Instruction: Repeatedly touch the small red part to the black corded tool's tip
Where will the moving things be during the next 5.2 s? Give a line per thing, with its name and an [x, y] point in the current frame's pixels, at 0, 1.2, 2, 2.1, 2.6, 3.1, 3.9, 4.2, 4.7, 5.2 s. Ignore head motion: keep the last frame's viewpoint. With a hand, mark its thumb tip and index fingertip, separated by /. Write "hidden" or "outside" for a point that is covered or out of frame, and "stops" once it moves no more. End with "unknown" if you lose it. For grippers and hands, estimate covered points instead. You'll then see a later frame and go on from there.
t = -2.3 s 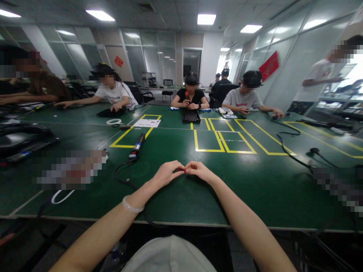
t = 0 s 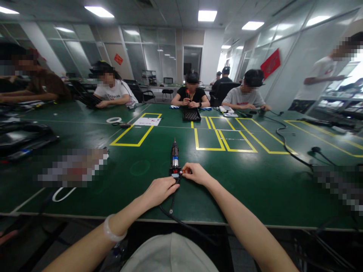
black corded electric screwdriver: [175, 159] [175, 158] [168, 152] [161, 148] [140, 140] [139, 141] [136, 144] [136, 144] [137, 142] [152, 147]
left hand: [178, 185]/[173, 190] [175, 176]/[175, 176] [169, 167]/[170, 158] [163, 163]/[164, 154] [140, 152]/[136, 147] [140, 149]/[136, 149] [181, 168]/[183, 167] [180, 171]/[180, 171] [138, 148]/[134, 146] unknown
right hand: [184, 175]/[183, 174] [181, 173]/[182, 172] [189, 171]/[184, 170] [188, 171]/[185, 170] [187, 170]/[184, 171] [187, 169]/[185, 170] [183, 167]/[185, 168] stops

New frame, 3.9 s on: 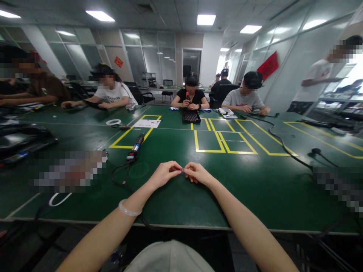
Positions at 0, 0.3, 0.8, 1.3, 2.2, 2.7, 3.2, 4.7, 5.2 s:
black corded electric screwdriver: [137, 147] [137, 147] [136, 145] [151, 150] [177, 159] [179, 160] [179, 159] [144, 142] [140, 144]
left hand: [181, 172]/[183, 171] [180, 175]/[180, 174] [137, 151]/[134, 149] unknown

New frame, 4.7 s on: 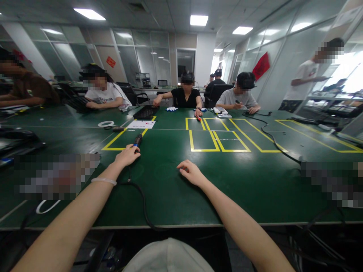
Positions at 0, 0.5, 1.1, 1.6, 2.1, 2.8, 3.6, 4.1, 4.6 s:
black corded electric screwdriver: [137, 144] [132, 145] [130, 147] [130, 147] [130, 147] [133, 146] [168, 162] stops
left hand: [139, 153]/[139, 152] [135, 155]/[131, 151] [159, 155]/[158, 156] [177, 171]/[180, 171] [176, 174]/[175, 173] [138, 161]/[132, 167] [175, 186]/[169, 191] [175, 186]/[169, 191] [179, 175]/[177, 167]

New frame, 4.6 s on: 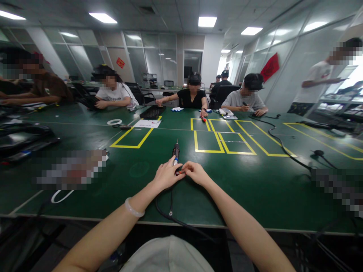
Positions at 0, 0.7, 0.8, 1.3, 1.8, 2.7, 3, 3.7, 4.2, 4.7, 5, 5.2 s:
black corded electric screwdriver: [175, 159] [153, 145] [147, 142] [142, 141] [139, 144] [139, 144] [139, 144] [159, 153] [175, 159] stops
left hand: [184, 174]/[182, 166] [155, 156]/[155, 152] [149, 153]/[149, 148] [142, 149]/[139, 148] [180, 161]/[184, 159] [176, 167]/[180, 156] [137, 151]/[130, 154] [170, 169]/[164, 175] [179, 181]/[173, 185] stops

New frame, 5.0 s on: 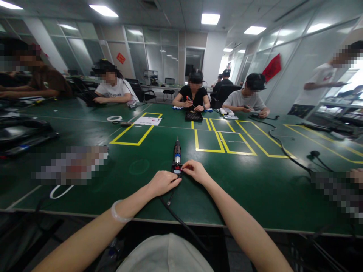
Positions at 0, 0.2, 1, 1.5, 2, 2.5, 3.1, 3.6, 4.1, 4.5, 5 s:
black corded electric screwdriver: [177, 157] [177, 157] [178, 155] [160, 147] [141, 139] [139, 139] [136, 142] [136, 142] [140, 140] [138, 141] [155, 152]
left hand: [181, 180]/[175, 184] [181, 180]/[175, 184] [182, 172]/[182, 165] [161, 160]/[161, 157] [144, 150]/[139, 145] [139, 147]/[136, 147] [182, 171]/[186, 168] [181, 175]/[179, 174] [145, 149]/[140, 145] [139, 154]/[133, 161] [168, 167]/[163, 171]

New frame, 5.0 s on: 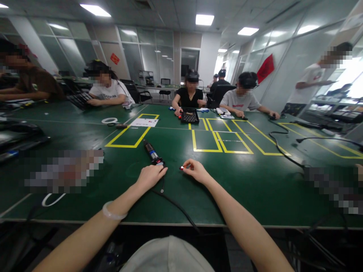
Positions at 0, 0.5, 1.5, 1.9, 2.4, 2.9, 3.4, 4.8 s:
black corded electric screwdriver: [153, 154] [172, 160] [173, 159] [174, 156] [166, 151] [143, 142] stops
left hand: [166, 169]/[161, 174] [178, 185]/[171, 189] [171, 168]/[171, 160] [181, 174]/[179, 163] [167, 168]/[167, 159] [146, 151]/[143, 145] [145, 149]/[141, 149] [166, 160]/[163, 154]
right hand: [184, 171]/[184, 168] [183, 174]/[183, 172] [181, 174]/[178, 173] [182, 173]/[179, 170] [184, 172]/[182, 170] [184, 173]/[181, 172] [183, 173]/[181, 173] [183, 172]/[185, 169]

